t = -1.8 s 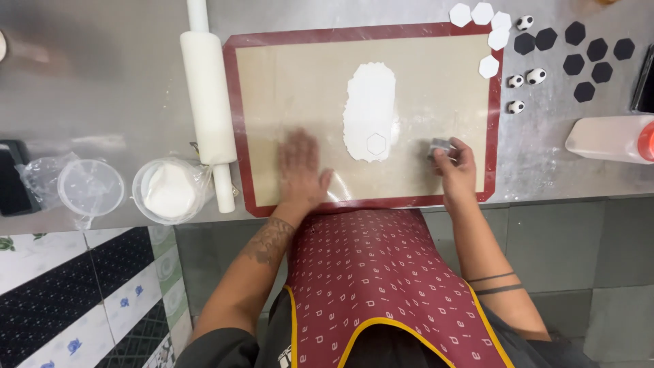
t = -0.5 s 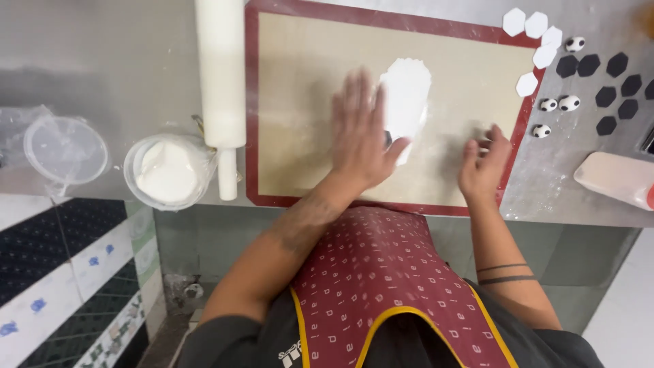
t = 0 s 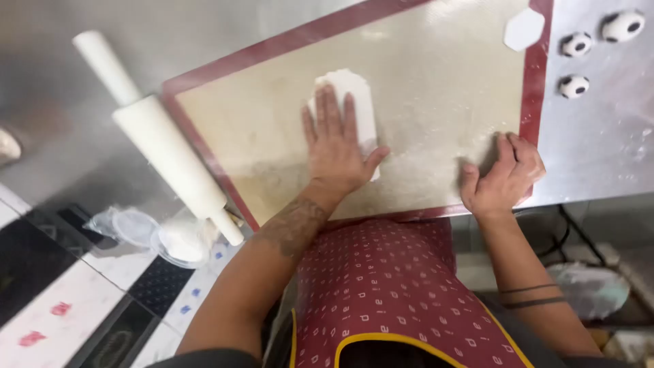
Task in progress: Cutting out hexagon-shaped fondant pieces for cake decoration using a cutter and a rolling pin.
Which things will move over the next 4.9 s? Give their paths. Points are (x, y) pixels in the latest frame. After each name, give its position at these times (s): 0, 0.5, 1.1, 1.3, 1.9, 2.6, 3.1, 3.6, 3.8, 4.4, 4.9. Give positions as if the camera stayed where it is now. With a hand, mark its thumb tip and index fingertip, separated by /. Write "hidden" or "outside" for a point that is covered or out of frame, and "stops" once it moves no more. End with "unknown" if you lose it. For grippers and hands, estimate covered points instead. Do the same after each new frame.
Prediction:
metal hexagon cutter: (322, 186) (322, 186) (322, 186) (322, 186) (336, 175) (345, 172) hidden hidden hidden (416, 140) (352, 141)
left hand: (388, 149)/(342, 95) (382, 123)/(339, 66) (297, 145)/(254, 115) (271, 193)/(237, 176) (275, 227)/(241, 219) (364, 175)/(318, 130) (412, 126)/(392, 58) (410, 139)/(389, 75) (398, 148)/(368, 91) (282, 239)/(250, 223) (267, 238)/(235, 223)
right hand: (467, 160)/(500, 135) (470, 149)/(502, 120) (409, 157)/(427, 125) (342, 178)/(335, 145) (362, 163)/(347, 136) (468, 161)/(501, 135) (465, 157)/(500, 134) (455, 171)/(488, 144) (436, 172)/(472, 141) (408, 158)/(409, 127) (354, 161)/(338, 133)

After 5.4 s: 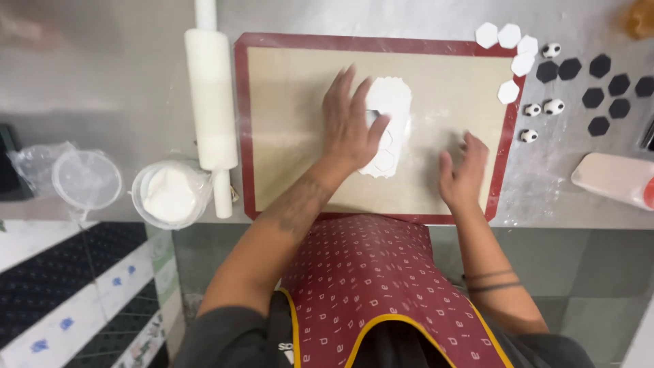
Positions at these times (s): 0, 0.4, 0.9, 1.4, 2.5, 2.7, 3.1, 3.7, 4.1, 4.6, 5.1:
metal hexagon cutter: (372, 118) (372, 118) (372, 118) (372, 118) (450, 133) (445, 127) (481, 155) (483, 143) (483, 143) (483, 143) (457, 122)
white fondant hexagon: hidden hidden hidden hidden hidden hidden hidden hidden (522, 107) (525, 64) (525, 64)
left hand: (386, 118)/(366, 79) (417, 96)/(395, 49) (412, 84)/(400, 46) (332, 123)/(311, 101) (362, 163)/(357, 150) (396, 149)/(393, 140) (406, 128)/(402, 117) (416, 135)/(415, 129) (379, 151)/(369, 131) (349, 168)/(337, 150) (343, 164)/(333, 151)
right hand: (443, 154)/(466, 132) (459, 172)/(481, 164) (461, 171)/(482, 163) (423, 146)/(444, 125) (445, 142)/(464, 115) (439, 138)/(455, 111) (468, 163)/(490, 140) (414, 150)/(426, 122) (497, 110)/(500, 107) (502, 98)/(519, 82) (445, 134)/(458, 104)

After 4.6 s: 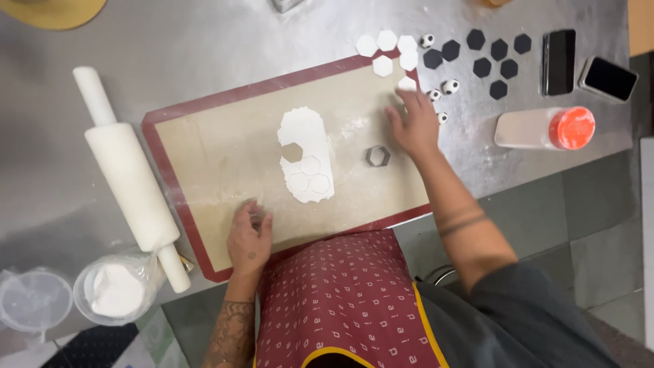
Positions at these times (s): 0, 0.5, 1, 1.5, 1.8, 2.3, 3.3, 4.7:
metal hexagon cutter: (378, 156) (350, 146) (326, 148) hidden hidden hidden (304, 179) (327, 223)
left hand: (271, 215)/(255, 201) (267, 212)/(256, 200) (270, 210)/(261, 199) (309, 172)/(280, 130) (311, 172)/(289, 134) (334, 161)/(315, 122) (302, 139)/(270, 110) (311, 207)/(323, 204)
right hand: (389, 109)/(398, 91) (349, 156)/(348, 127) (335, 166)/(336, 126) (350, 225)/(359, 199) (332, 234)/(340, 214) (362, 221)/(375, 205) (366, 218)/(383, 197) (329, 240)/(325, 205)

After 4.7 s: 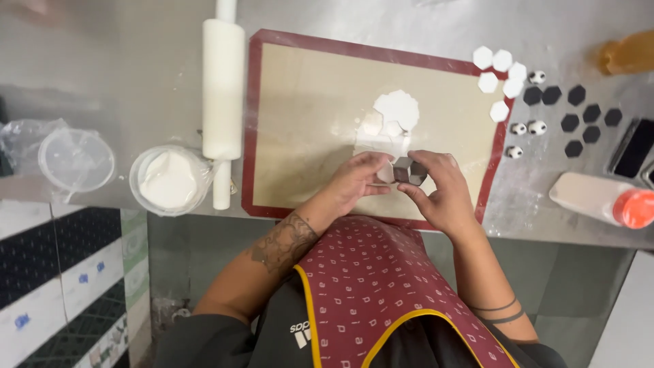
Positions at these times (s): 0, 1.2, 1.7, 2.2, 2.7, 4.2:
metal hexagon cutter: (409, 171) (411, 131) (381, 107) hidden hidden (389, 110)
white fondant hexagon: (386, 173) (435, 73) stops
left hand: (382, 158)/(389, 162) (304, 158)/(292, 136) (301, 168)/(283, 144) (304, 165)/(288, 142) (303, 164)/(285, 140) (376, 131)/(380, 117)
right hand: (398, 190)/(411, 155) (405, 145)/(420, 111) (369, 115)/(386, 75) (348, 104)/(360, 59) (339, 101)/(351, 55) (391, 165)/(412, 145)

